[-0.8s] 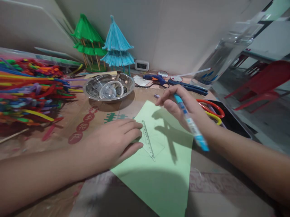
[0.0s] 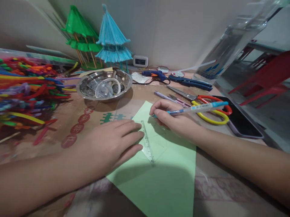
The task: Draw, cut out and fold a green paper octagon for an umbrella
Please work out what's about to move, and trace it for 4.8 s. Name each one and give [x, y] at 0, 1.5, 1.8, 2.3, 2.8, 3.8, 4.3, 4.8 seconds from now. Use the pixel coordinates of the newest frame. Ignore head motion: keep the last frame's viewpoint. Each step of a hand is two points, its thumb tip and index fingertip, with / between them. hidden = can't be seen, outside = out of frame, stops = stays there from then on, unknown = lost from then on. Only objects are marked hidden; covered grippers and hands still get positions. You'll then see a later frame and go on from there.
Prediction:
blue gel pen: [190, 110] [189, 111] [189, 111] [181, 115] [179, 114] [180, 112] stops
right hand: [153, 112]/[152, 115] [150, 113]/[151, 117] [150, 113]/[153, 117] [148, 117]/[147, 115] [149, 115]/[148, 113] [148, 119]/[152, 121] stops

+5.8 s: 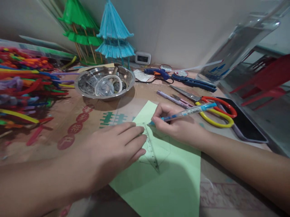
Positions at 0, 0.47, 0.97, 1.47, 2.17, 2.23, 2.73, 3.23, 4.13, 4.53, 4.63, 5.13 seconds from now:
light green paper sheet: [160, 166] [160, 166] [160, 166] [160, 166] [160, 166] [160, 166] [162, 161] [163, 160] [161, 169] [157, 168] [157, 171] [164, 179]
clear triangle ruler: [148, 148] [148, 149] [148, 148] [148, 147] [140, 160] [140, 161] [140, 158] [140, 146] [139, 148] [135, 143] [135, 144] [145, 141]
blue gel pen: [183, 114] [183, 114] [183, 114] [185, 112] [168, 117] [168, 118] [177, 114] [192, 115] [186, 112] [189, 110] [192, 112] [189, 110]
left hand: [140, 149]/[145, 142] [141, 150]/[144, 141] [141, 150]/[144, 141] [142, 151]/[145, 144] [145, 160]/[137, 156] [145, 160]/[137, 156] [145, 156]/[138, 151] [143, 151]/[134, 144] [142, 152]/[137, 140] [143, 152]/[137, 140] [137, 145]/[136, 138] [146, 149]/[143, 138]
right hand: [152, 121]/[156, 122] [152, 121]/[156, 123] [152, 120]/[156, 123] [153, 115]/[155, 119] [154, 118]/[150, 107] [155, 117]/[151, 107] [162, 111]/[164, 104] [177, 112]/[176, 108] [177, 115]/[173, 107] [176, 115]/[175, 106] [176, 117]/[176, 109] [169, 98]/[153, 110]

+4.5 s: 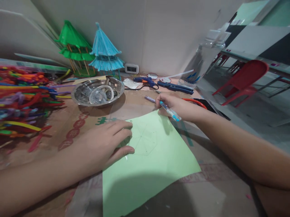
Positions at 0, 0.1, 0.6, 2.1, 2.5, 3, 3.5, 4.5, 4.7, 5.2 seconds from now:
clear triangle ruler: [126, 141] [127, 141] [135, 139] [142, 144] stops
left hand: [133, 147]/[128, 139] [128, 141]/[128, 137] [135, 144]/[133, 136] [132, 139]/[130, 140] [125, 132]/[130, 134] [135, 142]/[135, 142] [133, 141]/[137, 141] [128, 141]/[137, 142] stops
right hand: [159, 115]/[158, 108] [160, 117]/[159, 110] [148, 102]/[140, 113] [143, 104]/[137, 116] [142, 105]/[137, 116] [142, 106]/[137, 117] stops

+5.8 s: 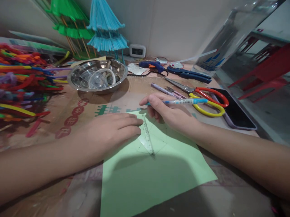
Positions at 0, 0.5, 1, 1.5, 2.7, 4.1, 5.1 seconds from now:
right hand: [147, 94]/[140, 107] [146, 94]/[140, 107] [146, 94]/[140, 107] [149, 92]/[141, 106] [147, 99]/[151, 103] [148, 105]/[155, 110] [148, 105]/[155, 110]

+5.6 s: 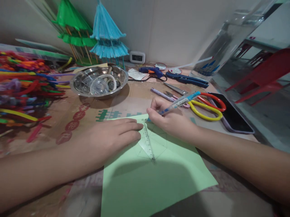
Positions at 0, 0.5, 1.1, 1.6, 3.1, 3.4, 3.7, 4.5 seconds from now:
light green paper sheet: [152, 165] [152, 165] [152, 165] [152, 165] [152, 165] [151, 169] [150, 170] [148, 150]
clear triangle ruler: [145, 141] [144, 141] [144, 142] [144, 142] [135, 146] [134, 147] [135, 145] hidden
blue gel pen: [174, 106] [174, 106] [174, 106] [173, 106] [170, 118] [165, 127] [172, 132] [174, 117]
left hand: [126, 136]/[137, 140] [128, 136]/[135, 140] [132, 140]/[135, 140] [132, 140]/[134, 140] [135, 144]/[132, 139] [136, 148]/[128, 143] [136, 147]/[127, 141] unknown
right hand: [148, 111]/[155, 115] [148, 111]/[155, 115] [148, 111]/[155, 115] [148, 111]/[155, 115] [149, 115]/[150, 112] [149, 128]/[150, 116] [153, 123]/[151, 117] [158, 114]/[156, 109]

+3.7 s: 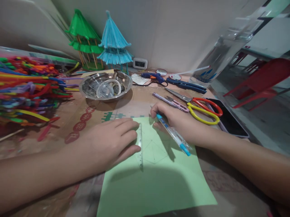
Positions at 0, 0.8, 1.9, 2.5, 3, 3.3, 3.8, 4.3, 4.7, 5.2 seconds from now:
light green paper sheet: [153, 169] [151, 151] [149, 158] [149, 162] stops
clear triangle ruler: [138, 146] hidden [138, 143] [141, 145] [144, 145] stops
blue gel pen: [173, 134] [175, 121] [187, 136] [194, 116] [179, 113] stops
right hand: [155, 125]/[153, 120] [160, 117]/[158, 112] [170, 130]/[162, 127] [154, 110]/[150, 117] [151, 106]/[145, 118] stops

